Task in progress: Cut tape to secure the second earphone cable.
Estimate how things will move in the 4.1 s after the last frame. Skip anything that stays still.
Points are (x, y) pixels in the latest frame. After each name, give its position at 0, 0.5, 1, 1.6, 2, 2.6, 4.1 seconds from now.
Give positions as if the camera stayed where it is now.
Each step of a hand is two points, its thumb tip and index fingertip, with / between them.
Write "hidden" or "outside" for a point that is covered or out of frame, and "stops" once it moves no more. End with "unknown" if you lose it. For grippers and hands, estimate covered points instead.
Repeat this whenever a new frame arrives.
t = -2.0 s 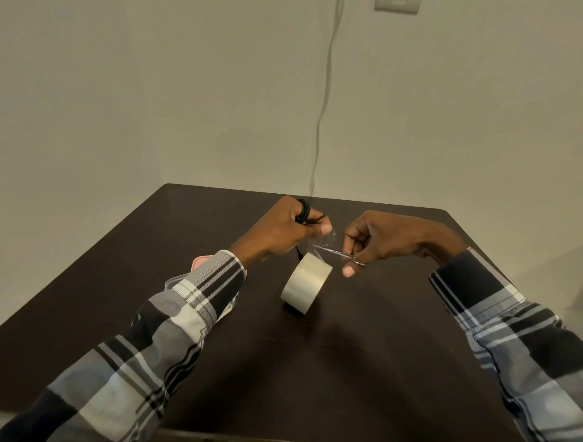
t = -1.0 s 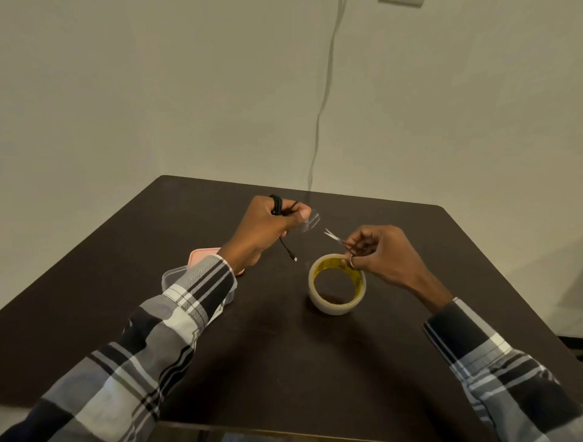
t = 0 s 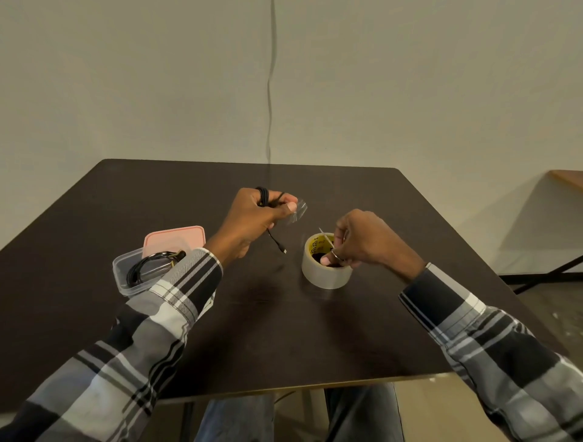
piece of clear tape: (297, 211) (302, 211) (305, 212) (304, 217) (311, 204) (288, 190) (304, 196)
coiled black and yellow earphone cable: (263, 198) (267, 199) (267, 199) (264, 200) (254, 203) (266, 214) (285, 222)
left hand: (291, 205)/(293, 198) (296, 206)/(298, 199) (296, 204)/(298, 200) (294, 206)/(296, 203) (274, 191)/(283, 204) (269, 170)/(249, 205) (286, 180)/(263, 215)
right hand: (320, 260)/(336, 251) (333, 261)/(342, 256) (326, 244)/(334, 245) (308, 212)/(322, 200) (318, 199)/(331, 180) (295, 190)/(305, 166) (290, 201)/(282, 185)

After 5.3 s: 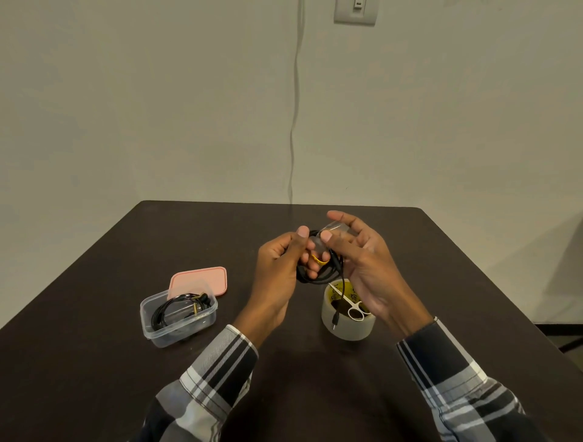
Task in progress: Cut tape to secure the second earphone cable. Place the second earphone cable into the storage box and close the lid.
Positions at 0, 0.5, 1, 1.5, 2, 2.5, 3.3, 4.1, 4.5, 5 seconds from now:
piece of clear tape: (334, 229) (328, 229) (322, 234) (315, 234) (310, 246) (310, 252) (312, 251) (314, 258) (309, 254) (272, 241)
coiled black and yellow earphone cable: (320, 258) (318, 258) (316, 260) (314, 261) (317, 261) (316, 268) (314, 270) (323, 276) (315, 273) (272, 259)
left hand: (305, 227)/(318, 249) (315, 240)/(316, 229) (307, 238)/(314, 237) (306, 241)/(312, 238) (303, 260)/(301, 239) (301, 251)/(303, 258) (303, 253)/(312, 253) (315, 269)/(312, 253) (302, 252)/(303, 253) (253, 250)/(261, 242)
right hand: (323, 236)/(325, 213) (319, 239)/(329, 214) (315, 248)/(334, 223) (317, 248)/(315, 233) (316, 248)/(308, 240) (314, 255)/(308, 257) (317, 275)/(310, 250) (318, 250)/(319, 251) (318, 256)/(312, 250) (286, 244)/(287, 227)

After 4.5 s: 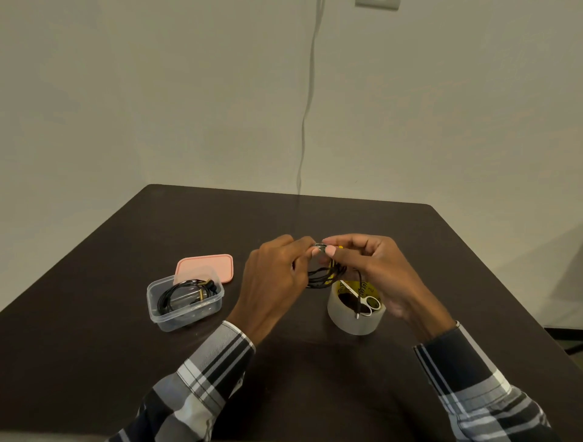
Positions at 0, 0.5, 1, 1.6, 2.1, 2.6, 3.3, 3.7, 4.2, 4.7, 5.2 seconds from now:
piece of clear tape: (321, 246) (283, 231) (177, 255) (172, 260) hidden hidden hidden hidden hidden hidden hidden
coiled black and yellow earphone cable: (324, 266) (280, 250) (183, 270) (184, 276) (198, 284) (197, 288) (201, 290) (203, 288) (203, 288) (203, 288) hidden
pink plastic lid: (204, 270) (204, 270) (204, 270) (204, 270) (204, 270) (204, 270) (204, 270) (204, 270) (203, 259) (193, 252) (202, 285)
left hand: (313, 244)/(313, 245) (263, 240)/(272, 231) (158, 265)/(168, 265) (153, 265)/(165, 273) (176, 291)/(178, 286) (177, 290)/(182, 275) (183, 288)/(183, 286) (164, 261)/(166, 264) (167, 270)/(172, 266) (142, 248)/(149, 251) (163, 286)/(159, 278)
right hand: (330, 249)/(323, 242) (298, 235)/(299, 218) (192, 253)/(192, 245) (188, 262)/(191, 253) (197, 271)/(198, 264) (194, 282)/(201, 274) (205, 280)/(212, 275) (237, 253)/(240, 263) (226, 261)/(226, 261) (218, 241)/(219, 242) (228, 278)/(228, 274)

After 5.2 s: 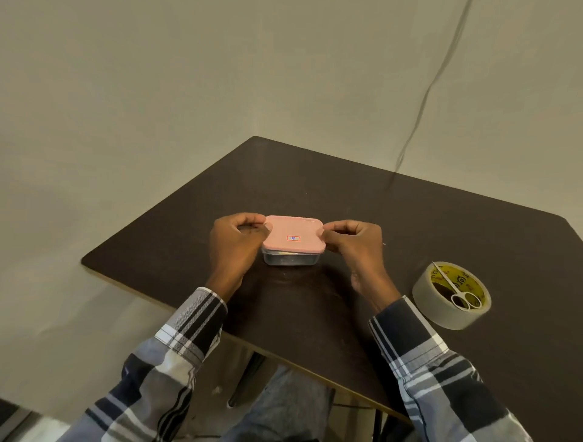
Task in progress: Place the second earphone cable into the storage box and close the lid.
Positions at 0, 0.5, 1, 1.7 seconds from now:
pink plastic lid: (293, 234) (294, 232) (296, 232) (247, 212)
clear plastic storage box: (292, 254) (292, 254) (294, 255) (256, 236)
left hand: (266, 224)/(263, 216) (264, 228)/(259, 214) (267, 230)/(261, 212) (253, 233)/(221, 205)
right hand: (321, 233)/(323, 229) (318, 228)/(317, 231) (312, 239)/(316, 221) (269, 229)/(271, 207)

